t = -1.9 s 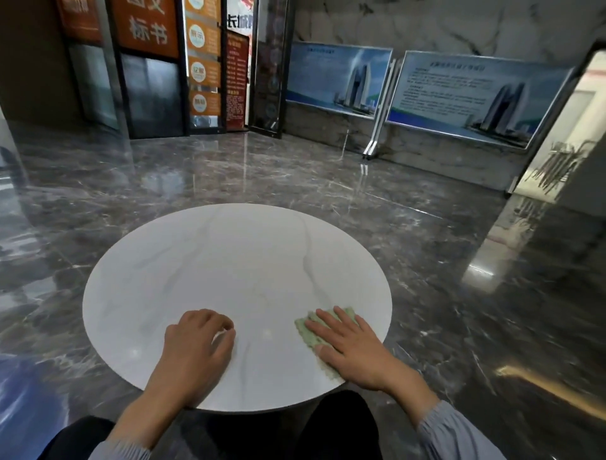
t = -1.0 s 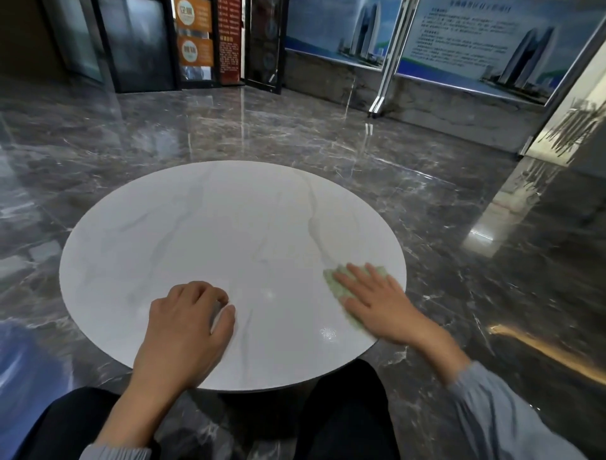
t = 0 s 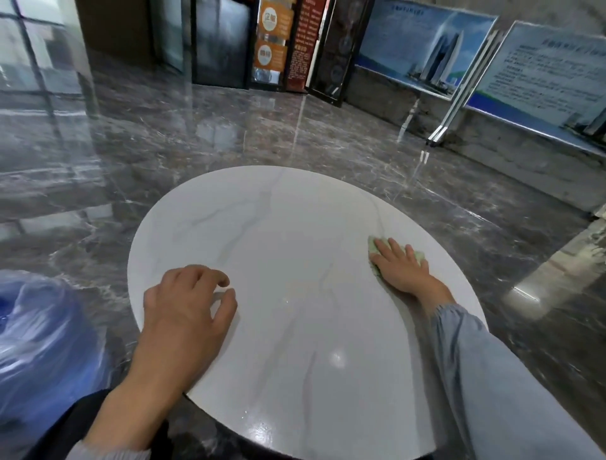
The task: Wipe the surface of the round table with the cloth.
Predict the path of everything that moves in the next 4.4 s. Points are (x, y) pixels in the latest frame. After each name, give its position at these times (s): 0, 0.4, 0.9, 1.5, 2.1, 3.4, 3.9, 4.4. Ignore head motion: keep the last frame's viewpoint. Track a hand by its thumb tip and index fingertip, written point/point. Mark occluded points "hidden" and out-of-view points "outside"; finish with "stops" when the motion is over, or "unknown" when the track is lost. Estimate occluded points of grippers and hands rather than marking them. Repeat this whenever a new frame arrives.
green wavy-striped cloth: (394, 257) (269, 264) (363, 237) (261, 258) (238, 197) (390, 243) (292, 190) (276, 186)
left hand: (224, 295)/(222, 290) (225, 299)/(220, 296) (225, 299)/(221, 300) (224, 300)/(221, 299) (223, 295)/(220, 295) (244, 304)/(231, 289) stops
right hand: (375, 255)/(378, 238) (251, 278)/(242, 249) (344, 238)/(345, 222) (248, 267)/(238, 241) (216, 208)/(216, 191) (374, 241)/(375, 228) (272, 195)/(274, 183) (258, 190)/(259, 179)

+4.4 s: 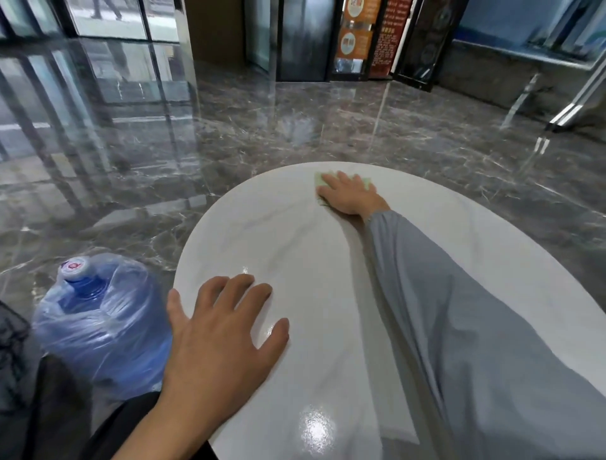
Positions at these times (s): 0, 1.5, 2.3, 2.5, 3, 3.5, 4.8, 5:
green wavy-striped cloth: (342, 186) (303, 177) (488, 220) (518, 243) (567, 307) (552, 380) (260, 190) (231, 210)
left hand: (282, 325)/(269, 300) (259, 271)/(262, 260) (259, 271)/(261, 259) (260, 270)/(261, 260) (258, 272)/(263, 263) (261, 273)/(266, 264) (194, 230)/(190, 207) (179, 225)/(180, 207)
right hand: (321, 190)/(324, 177) (285, 181)/(286, 168) (461, 214)/(469, 207) (489, 236)/(496, 228) (531, 296)/(539, 278) (507, 372)/(518, 335) (234, 197)/(238, 180) (209, 222)/(208, 201)

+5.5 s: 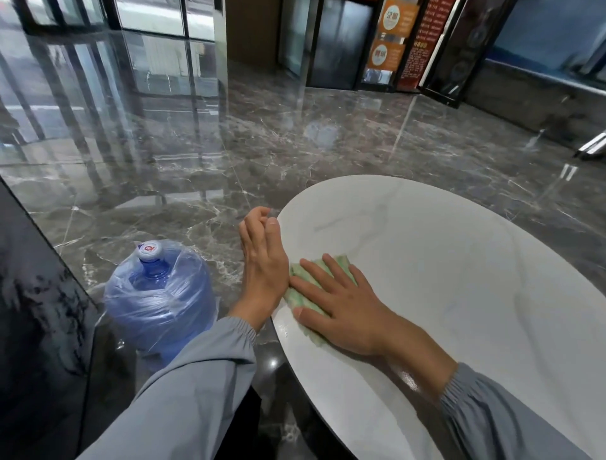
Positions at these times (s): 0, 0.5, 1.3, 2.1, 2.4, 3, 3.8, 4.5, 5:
green wavy-striped cloth: (319, 290) (302, 223) (321, 257) (350, 285) (350, 366) (341, 358) (344, 393) (419, 454) (493, 374)
left hand: (269, 223)/(274, 216) (272, 222)/(275, 215) (279, 222)/(284, 221) (286, 231)/(288, 231) (291, 233)/(290, 233) (304, 233)/(296, 227) (275, 254)/(289, 243) (323, 271)/(322, 270) (372, 339)/(368, 325)
right hand: (299, 305)/(287, 270) (275, 234)/(273, 213) (293, 270)/(290, 243) (326, 290)/(326, 260) (326, 379)/(321, 327) (311, 370)/(307, 321) (313, 429)/(309, 361) outside/(382, 396) (454, 370)/(456, 330)

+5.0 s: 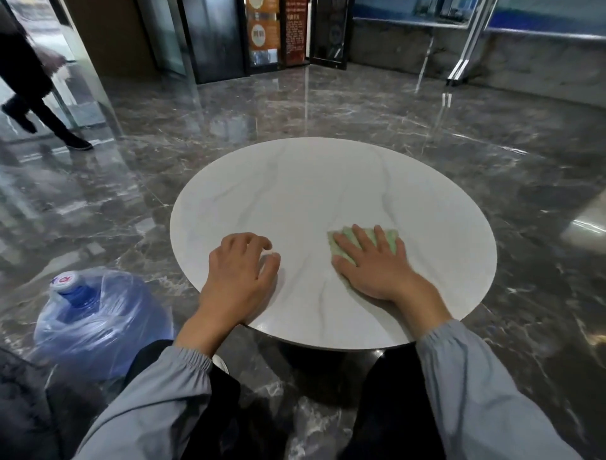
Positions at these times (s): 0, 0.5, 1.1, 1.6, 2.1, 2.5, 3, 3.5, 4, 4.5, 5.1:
green wavy-striped cloth: (364, 248) (393, 279) (370, 279) (324, 271) (329, 284) (329, 282) (328, 273) (327, 278) (330, 283) stops
left hand: (269, 257)/(268, 251) (276, 263)/(270, 260) (274, 266)/(270, 262) (277, 267)/(271, 262) (300, 253)/(295, 248) (309, 250)/(302, 255) (318, 232)/(316, 226) (299, 239)/(300, 238) (292, 255)/(295, 254) (343, 248)/(327, 248) (339, 235)/(341, 238)
right hand: (336, 256)/(336, 231) (373, 284)/(366, 254) (352, 289)/(344, 257) (300, 289)/(295, 254) (356, 272)/(350, 262) (330, 307)/(327, 303) (304, 293)/(332, 287) (336, 301)/(339, 297) (317, 320)/(312, 313) (368, 280)/(377, 277) (369, 278)/(375, 274)

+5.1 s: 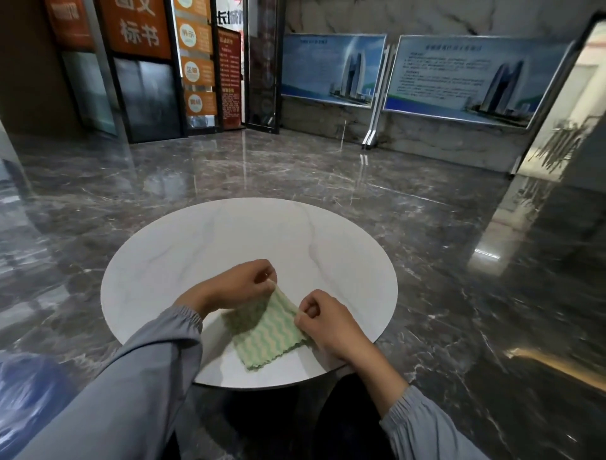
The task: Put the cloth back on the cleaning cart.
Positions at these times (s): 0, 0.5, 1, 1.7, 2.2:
green wavy-striped cloth: (265, 328) (303, 290) (321, 265) outside outside
left hand: (271, 283)/(272, 285) (293, 250)/(295, 247) (304, 239)/(307, 252) outside outside
right hand: (297, 318)/(302, 314) (331, 282)/(334, 281) (349, 239)/(344, 247) outside outside

